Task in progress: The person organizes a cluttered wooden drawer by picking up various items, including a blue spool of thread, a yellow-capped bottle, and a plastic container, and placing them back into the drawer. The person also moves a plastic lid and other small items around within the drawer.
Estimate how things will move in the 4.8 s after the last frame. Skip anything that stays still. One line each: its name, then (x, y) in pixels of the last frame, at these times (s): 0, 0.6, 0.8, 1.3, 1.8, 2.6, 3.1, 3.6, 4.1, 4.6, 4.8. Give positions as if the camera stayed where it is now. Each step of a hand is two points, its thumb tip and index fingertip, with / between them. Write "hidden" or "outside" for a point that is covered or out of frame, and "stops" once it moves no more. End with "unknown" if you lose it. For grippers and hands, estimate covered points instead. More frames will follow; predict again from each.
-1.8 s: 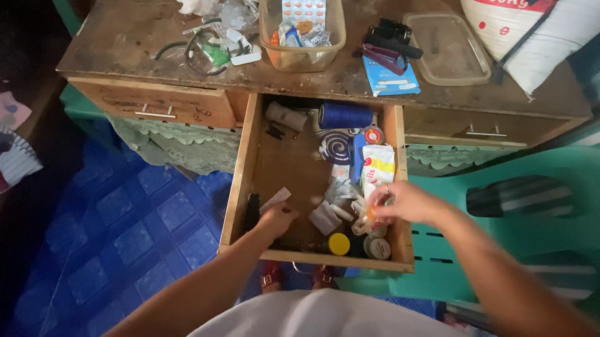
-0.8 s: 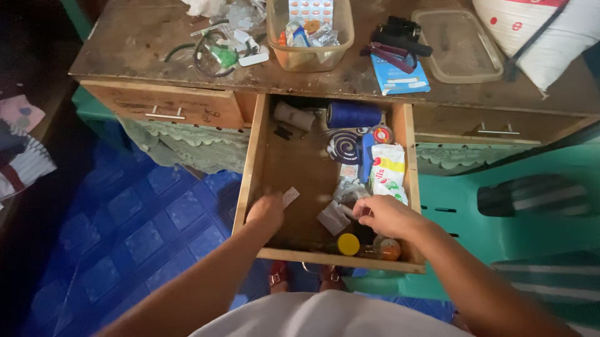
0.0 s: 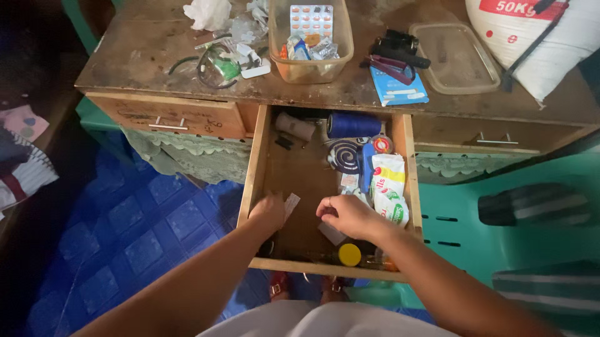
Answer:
long flat black case: hidden (320, 205) (319, 210) (353, 155) (406, 79) (400, 80) stops
pink paper strip: (290, 205) (290, 205) (290, 205) (290, 205) (290, 205) (290, 205) (290, 205) (290, 205) (283, 209) (288, 201) (303, 194)
left hand: (282, 215)/(276, 197) (321, 202)/(309, 194) (324, 180)/(310, 182) (280, 163)/(278, 160) (282, 169)/(282, 169) (284, 168)/(282, 167) (279, 163)/(274, 163) (274, 158)/(272, 163) (282, 163)/(274, 176) (281, 165)/(273, 180) (284, 167)/(274, 182)
right hand: (323, 219)/(320, 214) (316, 223)/(319, 203) (319, 212)/(320, 207) (359, 152)/(360, 153) (413, 82)/(412, 82) (345, 173)/(339, 169) (353, 199)/(341, 196) (293, 202)/(297, 188) (289, 197)/(294, 190) (293, 193)/(294, 181) (314, 185)/(312, 182)

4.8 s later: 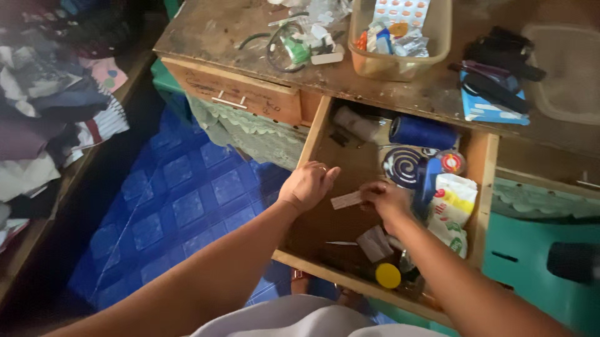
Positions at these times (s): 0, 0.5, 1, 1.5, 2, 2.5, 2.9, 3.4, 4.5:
pink paper strip: (349, 199) (351, 246) (369, 232) (361, 246) (367, 241) (331, 244) stops
light blue flat box: (493, 105) (493, 105) (493, 105) (493, 105) (493, 105) (493, 105) (493, 105) (494, 103) (453, 139)
left hand: (337, 171)/(322, 184) (339, 172)/(325, 184) (373, 215)/(373, 203) (360, 246)/(354, 242) (325, 210)/(325, 208) (326, 239)/(324, 237) (327, 238)/(326, 237) (326, 234)/(326, 233) (368, 176)/(371, 188)
right hand: (363, 193)/(361, 189) (367, 241)/(366, 234) (390, 237)/(389, 233) (380, 254)/(380, 252) (387, 250)/(390, 247) (351, 236)/(348, 232) (416, 169)/(411, 169) (474, 133)/(481, 113) (472, 120)/(476, 118)

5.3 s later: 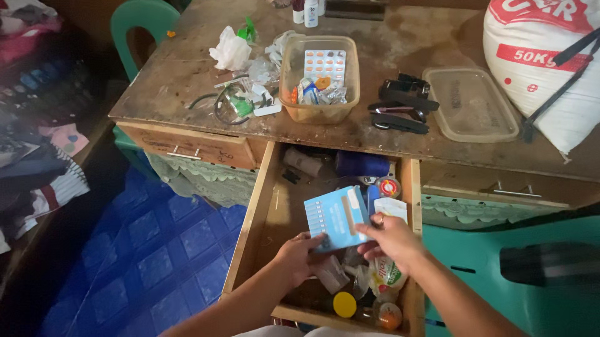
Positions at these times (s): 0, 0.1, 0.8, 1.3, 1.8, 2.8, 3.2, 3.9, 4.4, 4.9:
light blue flat box: (337, 219) (336, 218) (371, 174) (374, 169) stops
left hand: (319, 235)/(321, 236) (315, 233)/(317, 233) (288, 226)/(299, 238) (287, 229)/(297, 240) (287, 234)/(297, 243) (291, 241)/(296, 247) (291, 241)/(294, 244) (291, 261)/(288, 262) (279, 290)/(278, 291) (290, 282)/(282, 276)
right hand: (358, 226)/(359, 229) (360, 220)/(356, 226) (388, 186)/(386, 188) (398, 181)/(396, 182) (332, 220)/(328, 212) (353, 212)/(343, 205) (383, 208)/(368, 200) (368, 222)/(371, 212) (335, 272)/(333, 261) (348, 276)/(352, 278)

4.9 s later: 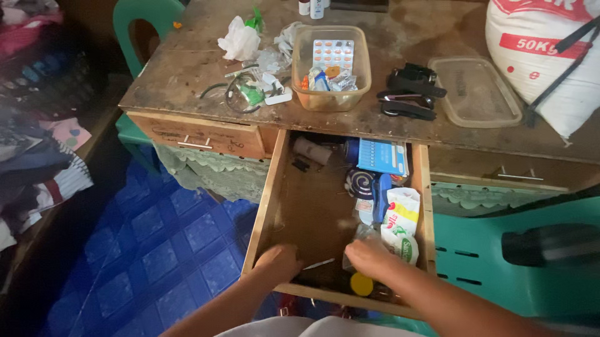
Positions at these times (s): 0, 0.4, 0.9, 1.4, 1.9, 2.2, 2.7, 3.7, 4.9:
left hand: (302, 262)/(293, 258) (302, 252)/(299, 250) (294, 245)/(295, 239) (293, 218)/(292, 213) (292, 216)/(292, 212) (296, 209)/(292, 201) (317, 169)/(314, 156) (357, 205)/(356, 180) (347, 265)/(346, 253)
right hand: (357, 256)/(361, 258) (338, 224)/(336, 220) (323, 182)/(320, 172) (319, 172)/(320, 167) (304, 178)/(303, 169) (316, 170)/(312, 159) (372, 217)/(366, 205) (374, 234)/(367, 224) (383, 250)/(380, 245)

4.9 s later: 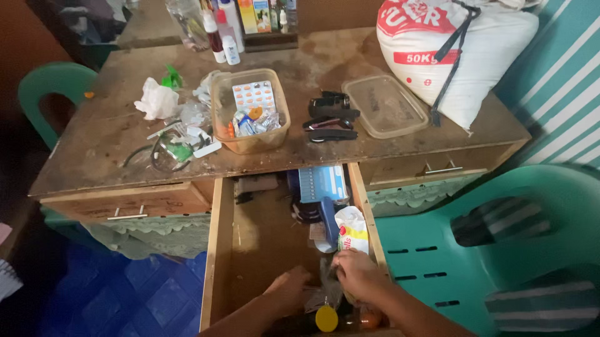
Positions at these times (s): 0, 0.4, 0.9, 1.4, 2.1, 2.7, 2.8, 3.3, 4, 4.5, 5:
white printed snack wrapper: (352, 234) (352, 234) (354, 254) (353, 259) (351, 282) (346, 280) stops
small pale pink square packet: (314, 299) (314, 299) (314, 299) (314, 299) (314, 299) (314, 299) (314, 299) (314, 299) (320, 240) (312, 266) (293, 306)
thin white stick: (285, 305) (285, 305) (285, 305) (285, 305) (285, 305) (285, 305) (285, 305) (285, 305) (292, 303) (273, 241) (308, 238)
left hand: (311, 296)/(309, 284) (280, 271)/(276, 272) (261, 275)/(260, 272) (256, 273)/(255, 271) (280, 277)/(280, 277) (275, 282)/(272, 281) (274, 286)/(273, 286) (270, 288)/(269, 288) (279, 312)/(277, 304) (270, 258)/(272, 261) (298, 246)/(296, 251)
right hand: (340, 273)/(337, 268) (346, 246)/(345, 240) (360, 238)/(357, 221) (356, 236)/(341, 228) (341, 271)/(348, 268) (328, 239)/(319, 232) (322, 267)/(315, 261) (331, 283)/(327, 277) (332, 242)/(333, 238) (323, 263)/(324, 259) (316, 231)/(306, 239)

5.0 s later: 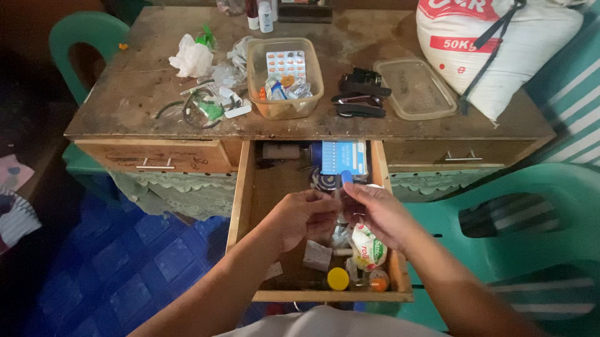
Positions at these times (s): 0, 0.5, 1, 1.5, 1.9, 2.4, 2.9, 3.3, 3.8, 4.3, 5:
small pale pink square packet: (317, 256) (317, 256) (317, 256) (317, 256) (317, 256) (317, 256) (324, 256) (268, 266) (266, 280) (268, 280) (271, 280)
thin white stick: (337, 198) (355, 197) (360, 192) (337, 210) (367, 229) hidden hidden hidden hidden hidden (370, 232)
crumpled clear plastic bag: (341, 236) (341, 236) (341, 236) (341, 236) (341, 236) (341, 236) (341, 236) (341, 236) (341, 236) (341, 236) (332, 202)
left hand: (334, 200)/(331, 205) (330, 191)/(339, 202) (336, 219)/(341, 217) (327, 222)/(330, 218) (281, 239)/(284, 240) (272, 261)/(269, 260) (316, 260)/(323, 245) (268, 253)/(263, 248) (272, 268)/(274, 268) (286, 272)/(287, 271) (329, 203)/(330, 204)
right hand: (350, 189)/(339, 197) (362, 191)/(354, 194) (355, 201)/(350, 201) (356, 217)/(345, 204) (362, 215)/(352, 209) (359, 218)/(349, 214) (365, 220)/(356, 215) (357, 222)/(348, 219) (356, 221)/(348, 217) (358, 226)/(350, 221) (363, 214)/(352, 214)

